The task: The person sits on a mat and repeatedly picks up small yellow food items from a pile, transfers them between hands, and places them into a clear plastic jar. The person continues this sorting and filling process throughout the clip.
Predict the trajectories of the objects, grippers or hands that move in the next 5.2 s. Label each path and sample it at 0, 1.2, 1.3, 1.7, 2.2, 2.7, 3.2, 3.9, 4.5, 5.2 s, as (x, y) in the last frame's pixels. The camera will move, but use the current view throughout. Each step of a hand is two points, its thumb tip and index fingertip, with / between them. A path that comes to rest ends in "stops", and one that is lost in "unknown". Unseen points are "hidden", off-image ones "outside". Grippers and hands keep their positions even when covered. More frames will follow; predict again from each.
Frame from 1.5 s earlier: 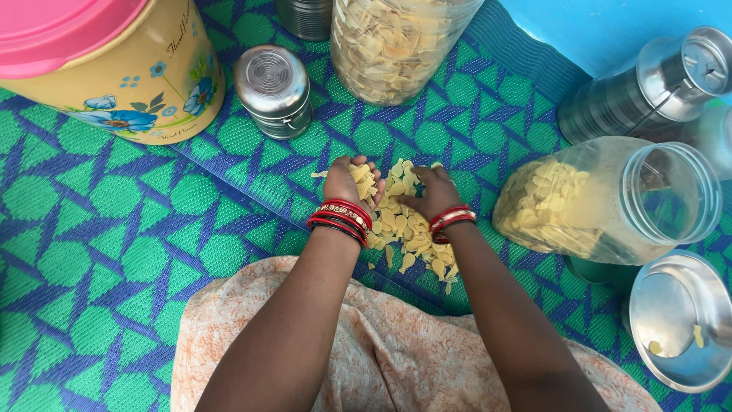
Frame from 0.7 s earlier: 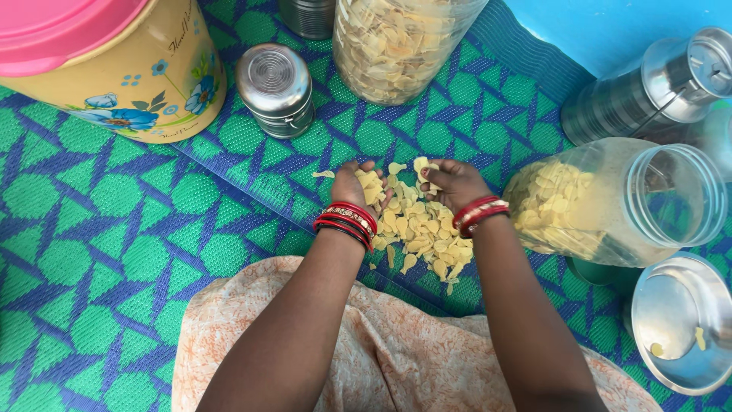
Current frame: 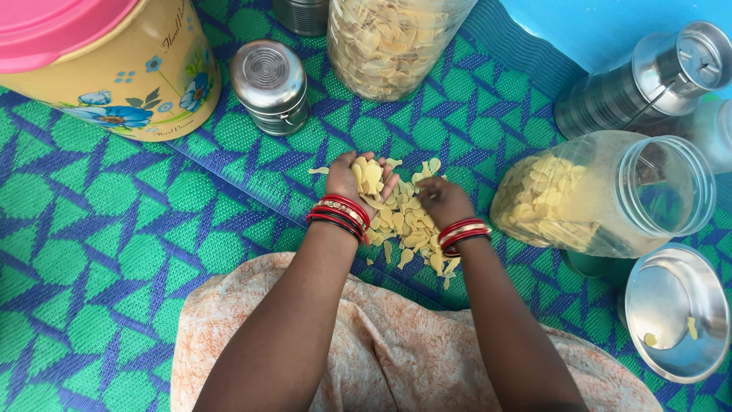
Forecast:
pile of yellow snack chips: (412, 223) (413, 207) (410, 212) (477, 249) (477, 249) (477, 249) (477, 249) (477, 249) (437, 211) (428, 206)
handful of yellow snack chips: (367, 176) (363, 176) (363, 175) (405, 177) (617, 170) hidden hidden hidden hidden hidden
left hand: (351, 153)/(370, 154) (343, 153)/(365, 150) (343, 154)/(364, 150) (390, 153)/(409, 154) (618, 93)/(630, 108) (434, 164)/(441, 165) (376, 196)/(385, 198) (382, 190)/(389, 192) (372, 184)/(379, 183) (371, 177)/(378, 177)
right hand: (419, 195)/(416, 185) (395, 219)/(396, 203) (405, 213)/(410, 200) (505, 198)/(503, 180) (677, 191)/(691, 159) (518, 241)/(508, 231) (484, 295)/(464, 289) (410, 281)/(396, 272) (417, 258)/(419, 238) (380, 228)/(410, 192)

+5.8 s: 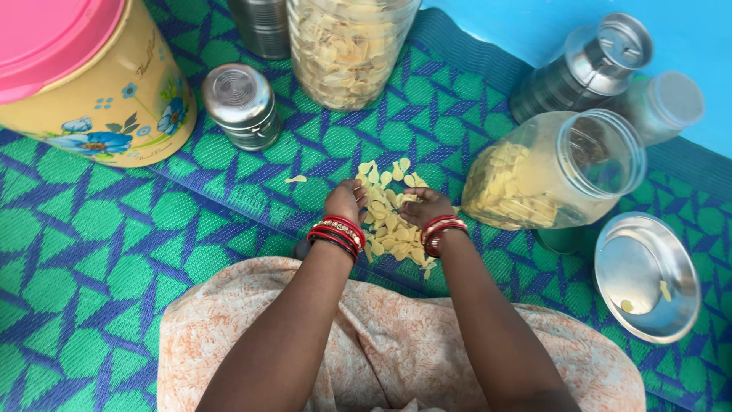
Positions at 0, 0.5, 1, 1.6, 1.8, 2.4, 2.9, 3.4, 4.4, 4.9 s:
pile of yellow snack chips: (392, 217) (411, 221) (411, 221) (398, 206) (397, 203) (396, 212) (419, 234) stops
handful of yellow snack chips: (408, 200) (572, 147) hidden hidden hidden hidden hidden hidden hidden hidden
handful of yellow snack chips: hidden hidden hidden hidden hidden (404, 208) (413, 201) (409, 212) (414, 202) (426, 201)
left hand: (351, 182)/(360, 181) (361, 187)/(369, 188) (355, 186)/(363, 186) (356, 188)/(365, 189) (361, 189)/(368, 190) (363, 190)/(371, 190) (395, 196)/(396, 191) (395, 195)/(394, 193) (367, 190)/(367, 178) (395, 186)/(395, 179)
right hand: (405, 205)/(405, 194) (582, 159)/(579, 138) (493, 185)/(487, 179) (391, 258)/(395, 209) (387, 244)/(391, 204) (392, 220)/(393, 208) (437, 186)/(412, 186) (415, 207)/(403, 199) (414, 209)/(404, 195) (448, 172)/(419, 184)

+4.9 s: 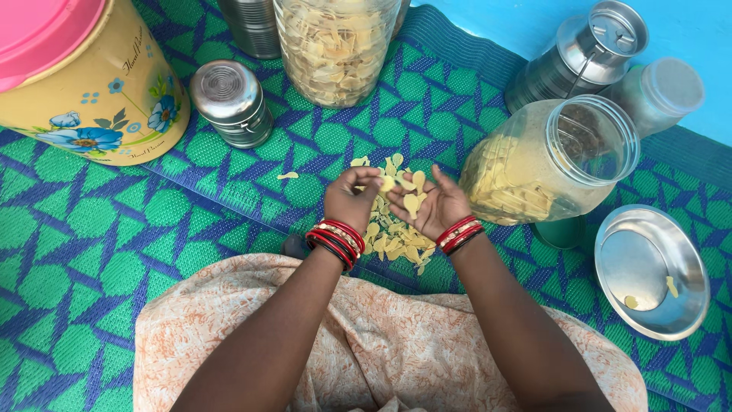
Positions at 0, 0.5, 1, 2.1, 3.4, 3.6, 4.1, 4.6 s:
pile of yellow snack chips: (392, 227) (392, 227) (392, 227) (391, 199) (379, 210) (388, 203) (390, 203) (385, 216)
handful of yellow snack chips: (413, 195) (449, 168) (610, 133) hidden hidden hidden hidden hidden
left hand: (380, 179)/(380, 172) (352, 172)/(358, 172) (355, 182)/(361, 182) (345, 181)/(353, 181) (333, 182)/(345, 188) (326, 183)/(336, 186) (326, 182)/(337, 184) (335, 188)/(352, 193)
right hand: (435, 165)/(406, 177) (471, 146)/(451, 154) (695, 97)/(644, 97) (397, 252)/(389, 231) (377, 210)/(377, 199) (363, 258)/(360, 219) (367, 251)/(362, 234) (390, 201)/(390, 196)

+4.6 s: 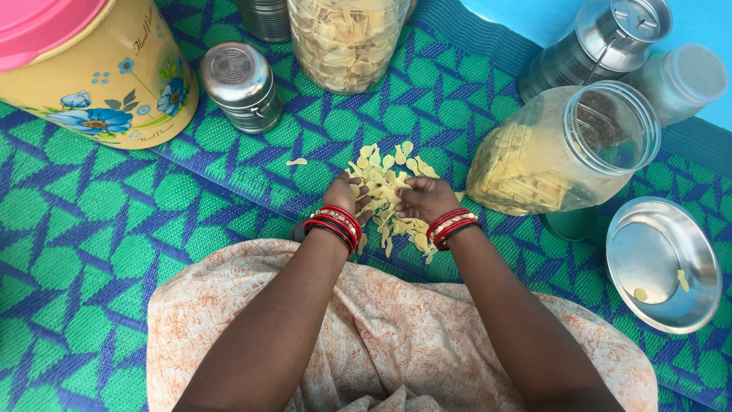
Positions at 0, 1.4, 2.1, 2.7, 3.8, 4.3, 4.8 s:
pile of yellow snack chips: (393, 204) (407, 202) (409, 203) (399, 205) (407, 210) (405, 202) (401, 211)
handful of yellow snack chips: hidden (348, 184) (359, 186) (348, 182) (353, 186) (358, 181) (335, 169)
left hand: (342, 175)/(360, 181) (334, 165)/(351, 163) (343, 158)/(358, 167) (324, 162)/(342, 164) (327, 164)/(349, 167) (338, 159)/(359, 162) (308, 148)/(329, 150)
right hand: (398, 189)/(398, 184) (355, 244)/(351, 239) (435, 145)/(435, 138) (393, 161)/(403, 146) (398, 178)/(392, 167) (390, 136)/(387, 128) (399, 188)/(403, 174)

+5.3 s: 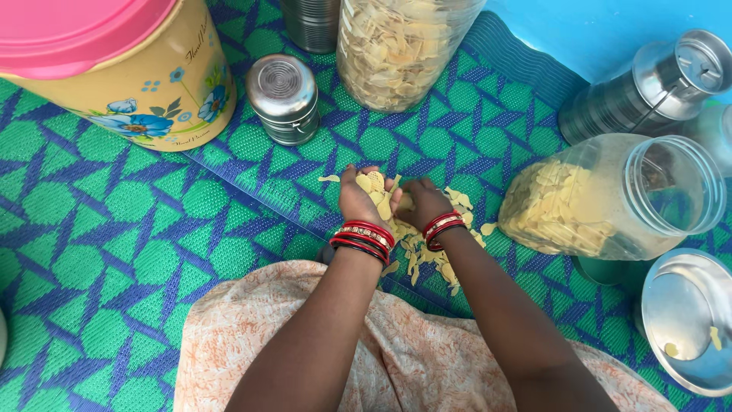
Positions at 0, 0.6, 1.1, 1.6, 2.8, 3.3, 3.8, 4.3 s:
handful of yellow snack chips: (375, 192) (389, 198) (395, 202) (395, 204) (390, 203) stops
left hand: (347, 168)/(372, 169) (367, 171)/(395, 174) (378, 172)/(402, 177) (379, 176)/(401, 182) (371, 178)/(394, 182) stops
right hand: (397, 218)/(402, 188) (462, 193)/(451, 186) (457, 218)/(449, 194) (456, 205)/(451, 197) (471, 217)/(476, 217) (471, 221)/(469, 206) (451, 218)/(455, 211) (455, 222)/(454, 213)

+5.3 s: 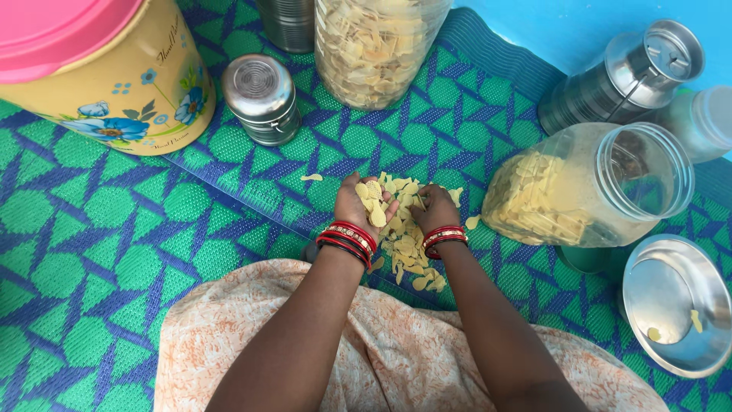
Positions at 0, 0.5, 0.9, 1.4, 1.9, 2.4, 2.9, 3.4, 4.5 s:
handful of yellow snack chips: (372, 201) (374, 203) (376, 205) (375, 204) (374, 202) (370, 189) (363, 188) stops
left hand: (353, 174)/(373, 180) (355, 175)/(376, 180) (357, 174)/(377, 182) (356, 176)/(377, 181) (353, 175)/(377, 178) (350, 162)/(367, 168) (338, 160)/(361, 163) (331, 152)/(356, 154) (333, 158)/(356, 160)
right hand: (412, 210)/(423, 194) (438, 200)/(438, 180) (412, 211)/(406, 186) (415, 209)/(415, 193) (416, 187)/(425, 184) (447, 173)/(446, 169) (415, 197)/(413, 184) (397, 190)/(404, 187) (436, 187)/(436, 185)

